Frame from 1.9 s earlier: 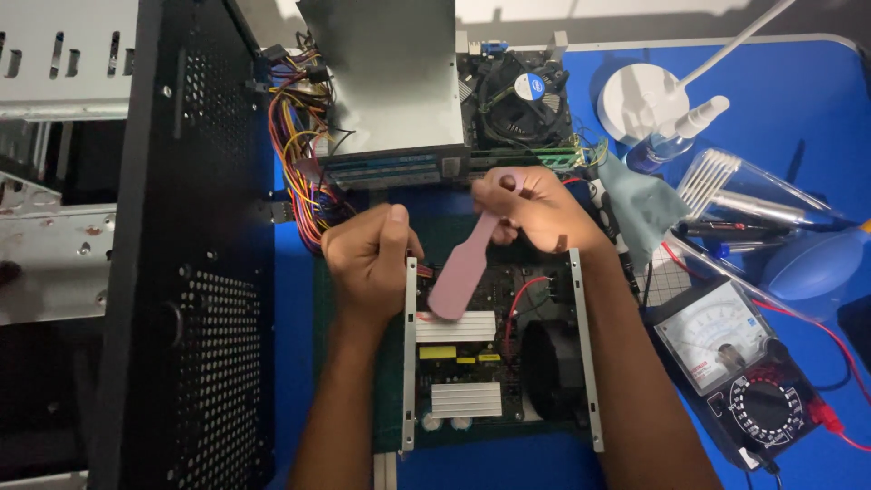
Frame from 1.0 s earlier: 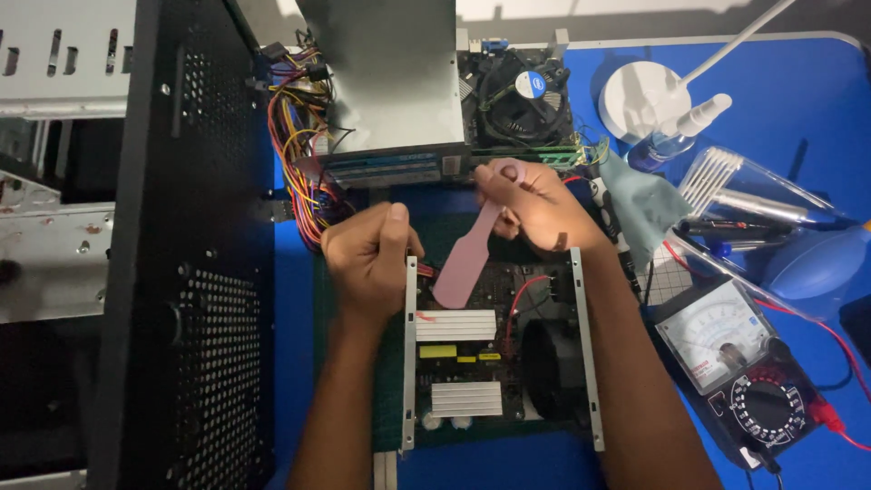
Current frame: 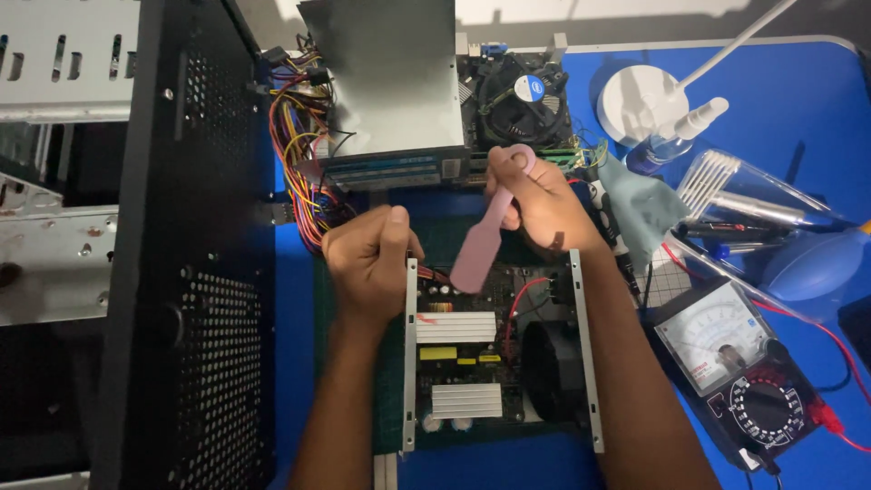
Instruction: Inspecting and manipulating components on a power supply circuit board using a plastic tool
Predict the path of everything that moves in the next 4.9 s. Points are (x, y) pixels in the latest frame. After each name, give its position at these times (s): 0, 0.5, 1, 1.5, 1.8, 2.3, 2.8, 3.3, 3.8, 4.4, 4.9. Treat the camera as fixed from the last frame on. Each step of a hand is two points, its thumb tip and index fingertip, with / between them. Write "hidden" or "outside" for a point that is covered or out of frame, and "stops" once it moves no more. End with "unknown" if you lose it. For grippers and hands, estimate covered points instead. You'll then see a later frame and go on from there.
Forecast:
pink plastic brush: (491, 223) (493, 228) (492, 228) (496, 229) (494, 235) (502, 235) (503, 245) (502, 270) (512, 278) (509, 275) (508, 253)
right hand: (489, 150)/(499, 218) (479, 160)/(492, 204) (479, 163)/(486, 204) (483, 169)/(496, 213) (478, 172)/(493, 216) (479, 173)/(497, 228) (471, 186)/(501, 233) (461, 234)/(464, 236) (469, 219)/(464, 233) (470, 218)/(454, 219) (473, 191)/(461, 195)

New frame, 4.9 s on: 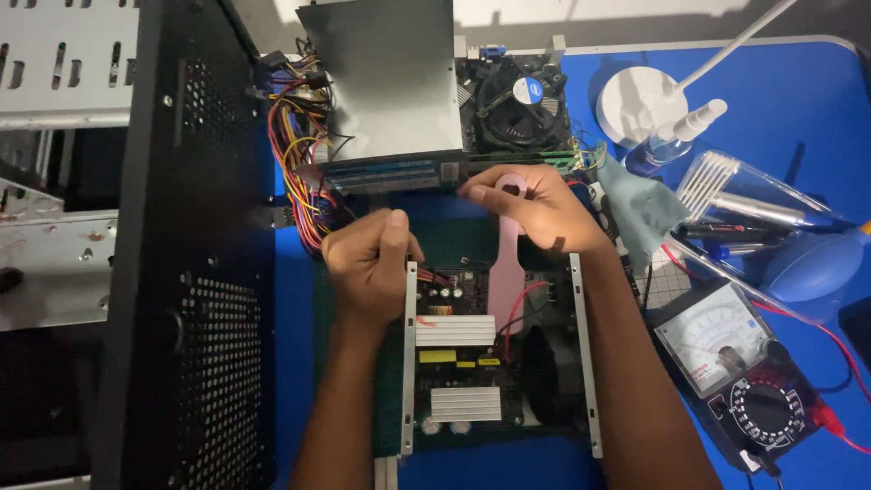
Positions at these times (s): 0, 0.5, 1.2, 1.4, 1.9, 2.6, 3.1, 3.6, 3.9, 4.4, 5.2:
pink plastic brush: (508, 256) (515, 259) (525, 241) (511, 240) (474, 278) (465, 301) (470, 313) (481, 316) (484, 308) (480, 306) (507, 311)
right hand: (472, 195)/(460, 198) (476, 200)/(466, 207) (507, 175)/(501, 187) (508, 185)/(504, 193) (506, 209)/(476, 230) (535, 264)/(474, 254) (537, 280)/(475, 271) (551, 282)/(491, 266) (541, 259)/(488, 252) (532, 253)/(481, 241) (556, 306)/(520, 274)

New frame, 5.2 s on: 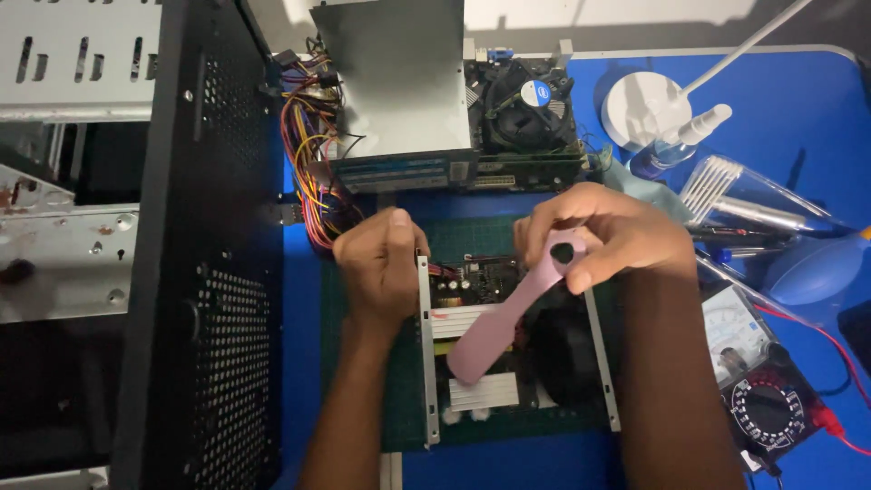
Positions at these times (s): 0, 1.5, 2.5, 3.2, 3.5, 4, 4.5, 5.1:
pink plastic brush: (512, 310) (502, 305) (503, 304) (503, 303) (489, 312) (494, 303) (496, 302) (505, 304)
right hand: (560, 306)/(525, 274) (523, 276)/(501, 271) (522, 272)/(506, 268) (523, 270)/(509, 265) (507, 276)/(497, 270) (504, 264)/(499, 256) (504, 266)/(496, 252) (516, 270)/(509, 253)

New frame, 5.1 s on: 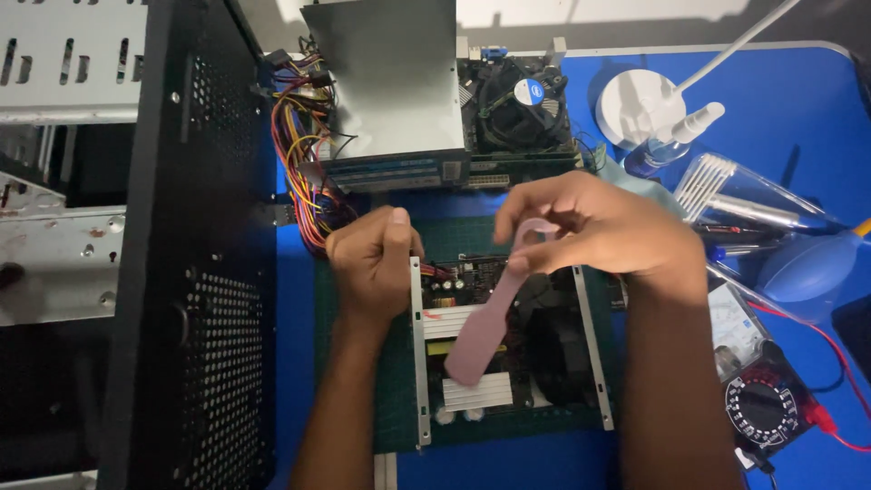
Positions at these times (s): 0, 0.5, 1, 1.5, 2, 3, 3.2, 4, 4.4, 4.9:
pink plastic brush: (498, 304) (488, 291) (481, 288) (482, 272) (463, 296) (472, 298) (480, 285) (486, 284) (487, 263) (485, 264)
right hand: (509, 270)/(502, 253) (487, 243)/(469, 247) (482, 229)/(478, 258) (490, 211)/(472, 225) (467, 249)/(466, 258) (472, 244)/(468, 256) (484, 234)/(485, 245) (477, 227)/(472, 237) (482, 202)/(463, 207) (476, 198)/(457, 213)

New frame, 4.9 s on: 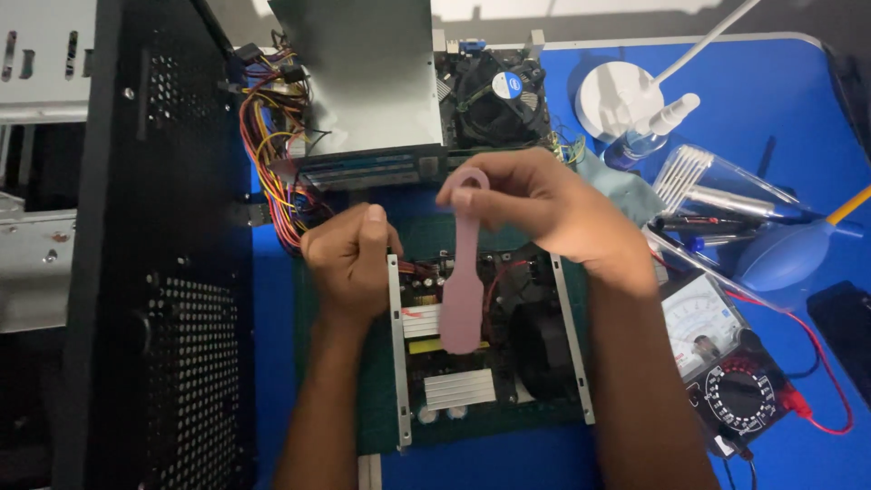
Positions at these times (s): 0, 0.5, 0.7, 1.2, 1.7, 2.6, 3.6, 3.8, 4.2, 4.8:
pink plastic brush: (464, 263) (464, 265) (465, 272) (461, 267) (462, 207) (471, 229) (469, 213) (473, 228) (477, 222) (491, 216)
right hand: (453, 197)/(435, 212) (454, 189)/(439, 220) (449, 204)/(449, 232) (451, 198)/(439, 215) (486, 141)/(478, 162) (481, 189)/(474, 184) (478, 173)/(471, 182) (474, 183)/(461, 196) (482, 167)/(475, 193) (490, 161)/(474, 175)

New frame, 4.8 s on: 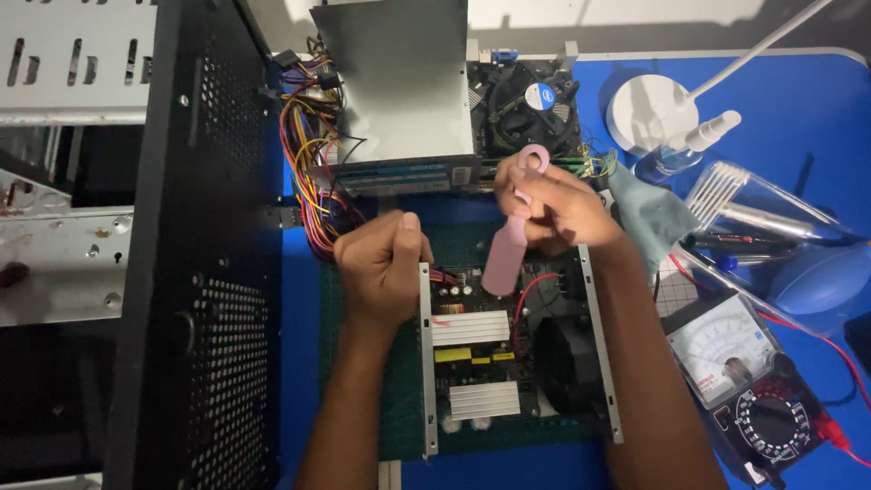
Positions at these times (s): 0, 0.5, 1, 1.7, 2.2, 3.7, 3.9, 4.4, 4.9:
pink plastic brush: (514, 225) (518, 228) (518, 217) (518, 224) (518, 237) (532, 215) (527, 216) (521, 212) (513, 224)
right hand: (516, 170)/(499, 183) (515, 169)/(504, 185) (519, 163)/(508, 176) (515, 173)/(495, 183) (506, 187)/(493, 202) (531, 156)/(502, 156) (525, 163)/(500, 163) (526, 158)/(505, 162) (507, 163)/(488, 191)

